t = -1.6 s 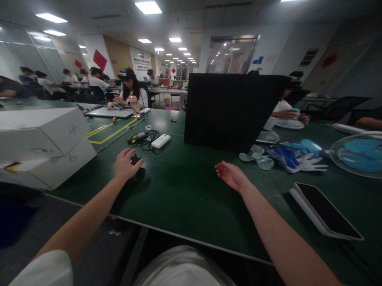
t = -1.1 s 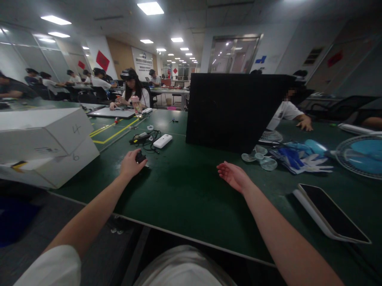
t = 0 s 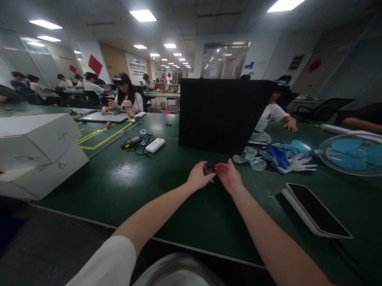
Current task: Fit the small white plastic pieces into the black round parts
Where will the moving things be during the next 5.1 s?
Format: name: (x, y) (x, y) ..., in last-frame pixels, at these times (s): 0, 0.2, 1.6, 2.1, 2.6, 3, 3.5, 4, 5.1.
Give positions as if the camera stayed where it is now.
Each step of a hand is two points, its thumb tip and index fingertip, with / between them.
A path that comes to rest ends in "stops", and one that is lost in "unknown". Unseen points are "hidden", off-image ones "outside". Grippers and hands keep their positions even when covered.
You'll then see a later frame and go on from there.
black round plastic housing: (208, 170) (216, 171) (192, 174) (189, 171) (189, 172) (190, 177) (190, 177) (190, 177) (195, 177)
flat white plastic gear: hidden hidden (206, 181) (207, 181) (207, 177) (194, 178) stops
left hand: (214, 174)/(207, 162) (223, 178)/(216, 165) (195, 182)/(195, 168) (188, 174)/(188, 164) (187, 176)/(187, 166) (194, 183)/(194, 172) stops
right hand: (229, 159)/(221, 164) (231, 159)/(220, 164) (201, 182)/(197, 171) (206, 184)/(201, 177) (206, 179)/(203, 176) (197, 180)/(195, 180) (198, 181)/(196, 182) (198, 179)/(197, 181) (216, 181)/(215, 178)

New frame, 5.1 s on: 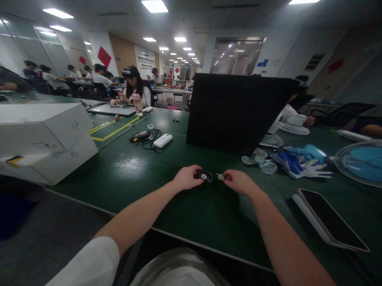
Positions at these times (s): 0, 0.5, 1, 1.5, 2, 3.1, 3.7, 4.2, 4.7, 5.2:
black round plastic housing: (204, 176) (203, 176) (201, 174) (201, 175) (202, 175) (199, 173) (150, 158) (137, 154) (142, 162) (147, 159)
white plastic gear with shaft: (221, 176) (219, 175) (210, 175) (209, 177) (210, 177) (208, 176) (155, 159) (144, 155) (146, 164) (158, 169)
left hand: (203, 181)/(202, 169) (203, 181)/(202, 170) (202, 181)/(202, 170) (203, 182)/(202, 171) (203, 182)/(202, 171) (203, 180)/(201, 169) (153, 160)/(152, 151) (141, 155)/(138, 148) (144, 161)/(144, 154) (156, 159)/(147, 151)
right hand: (225, 181)/(223, 178) (223, 172)/(222, 167) (215, 174)/(214, 173) (212, 176)/(212, 175) (229, 169)/(231, 167) (229, 166)/(228, 168) (228, 166)/(228, 170) (228, 167)/(227, 169) stops

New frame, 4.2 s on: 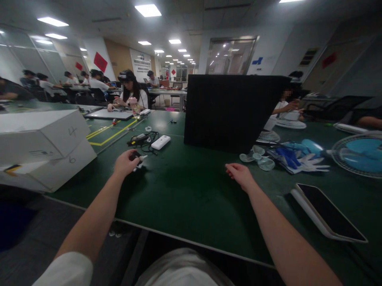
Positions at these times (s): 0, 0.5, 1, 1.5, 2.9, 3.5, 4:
black round plastic housing: (135, 157) (140, 165) (145, 161) (164, 163) (200, 172) (196, 175) (193, 171)
white plastic gear with shaft: (142, 158) (145, 166) (156, 172) (169, 161) hidden hidden (214, 187)
left hand: (139, 158)/(136, 151) (142, 164)/(142, 157) (153, 161)/(144, 154) (172, 165)/(169, 159) (196, 158)/(201, 162) (197, 184)/(198, 168) (193, 176)/(192, 166)
right hand: (225, 165)/(225, 168) (225, 166)/(225, 168) (223, 167)/(224, 168) (224, 167)/(224, 168) (200, 184)/(202, 164) (206, 183)/(201, 169) (212, 179)/(213, 178)

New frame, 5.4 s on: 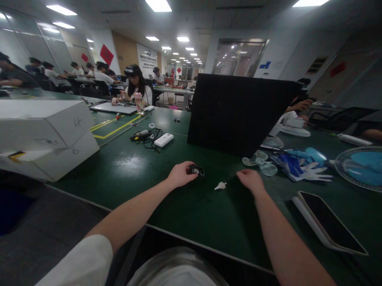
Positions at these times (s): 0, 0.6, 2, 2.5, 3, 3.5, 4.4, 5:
black round plastic housing: (196, 171) (195, 171) (196, 174) (196, 173) (195, 172) (195, 172) (145, 159) (144, 163)
white plastic gear with shaft: (221, 186) (219, 187) (205, 175) (204, 174) (203, 173) (204, 174) (151, 159) (151, 163)
flat white plastic gear: (196, 172) (195, 172) (198, 175) (198, 175) hidden hidden (147, 159) (148, 166)
left hand: (196, 175)/(195, 164) (196, 176)/(195, 165) (199, 180)/(198, 169) (199, 180)/(198, 169) (198, 178)/(198, 168) (198, 178)/(197, 168) (148, 162)/(146, 154) (142, 163)/(149, 156)
right hand: (238, 173)/(238, 175) (221, 191)/(215, 186) (209, 172)/(209, 169) (214, 169)/(213, 167) (249, 159)/(231, 161) (253, 163)/(234, 162) (252, 163)/(234, 162) (250, 163)/(234, 163)

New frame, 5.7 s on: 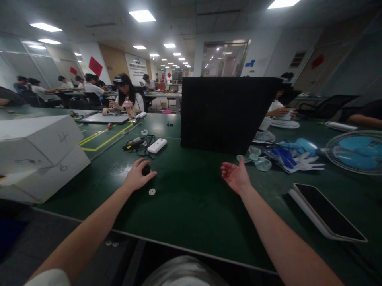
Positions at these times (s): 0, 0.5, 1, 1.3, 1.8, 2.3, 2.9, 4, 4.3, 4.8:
black round plastic housing: (146, 169) (166, 173) (217, 177) (212, 173) (204, 173) (192, 178) (188, 173) (192, 183) (192, 181) (194, 179)
white plastic gear with shaft: hidden hidden hidden hidden hidden hidden (206, 177) hidden hidden (215, 177)
flat white plastic gear: (152, 191) (152, 191) (152, 191) (152, 191) (152, 191) (152, 191) (152, 191) (188, 184) (197, 182) (194, 179)
left hand: (154, 172)/(150, 162) (175, 177)/(170, 166) (223, 183)/(218, 171) (220, 175)/(213, 167) (201, 163)/(206, 167) (190, 183)/(194, 171) (187, 177)/(187, 167) (195, 190)/(198, 180) (195, 188)/(197, 177) (193, 185)/(194, 174)
right hand: (242, 160)/(227, 162) (242, 159)/(226, 162) (242, 160)/(227, 162) (240, 159)/(225, 163) (201, 183)/(204, 164) (202, 186)/(197, 171) (205, 178)/(201, 174) (199, 186)/(196, 186) (200, 187)/(198, 186) (214, 170)/(214, 169)

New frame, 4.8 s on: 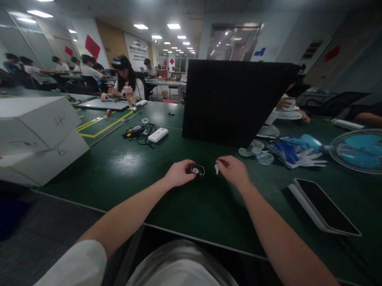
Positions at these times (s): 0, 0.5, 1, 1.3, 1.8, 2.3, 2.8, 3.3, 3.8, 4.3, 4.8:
black round plastic housing: (195, 170) (194, 170) (193, 170) (194, 172) (194, 169) (193, 168) (149, 154) (138, 158) (142, 161) (145, 155) (190, 157)
white plastic gear with shaft: (217, 168) (215, 167) (203, 171) (203, 173) (202, 170) (202, 168) (156, 154) (143, 161) (146, 161) hidden hidden
left hand: (195, 175)/(196, 164) (193, 174)/(194, 164) (194, 176)/(195, 166) (196, 177)/(198, 167) (195, 175)/(196, 165) (199, 174)/(196, 164) (153, 157)/(150, 150) (141, 161)/(141, 151) (149, 162)/(146, 149) (154, 155)/(145, 147) (196, 161)/(192, 153)
right hand: (217, 161)/(217, 160) (216, 169)/(216, 166) (206, 169)/(205, 171) (204, 169)/(204, 169) (238, 151)/(225, 159) (234, 152)/(224, 160) (234, 152)/(224, 160) (233, 152)/(223, 160) (232, 152)/(222, 161) (231, 152)/(222, 161) (247, 151)/(231, 157)

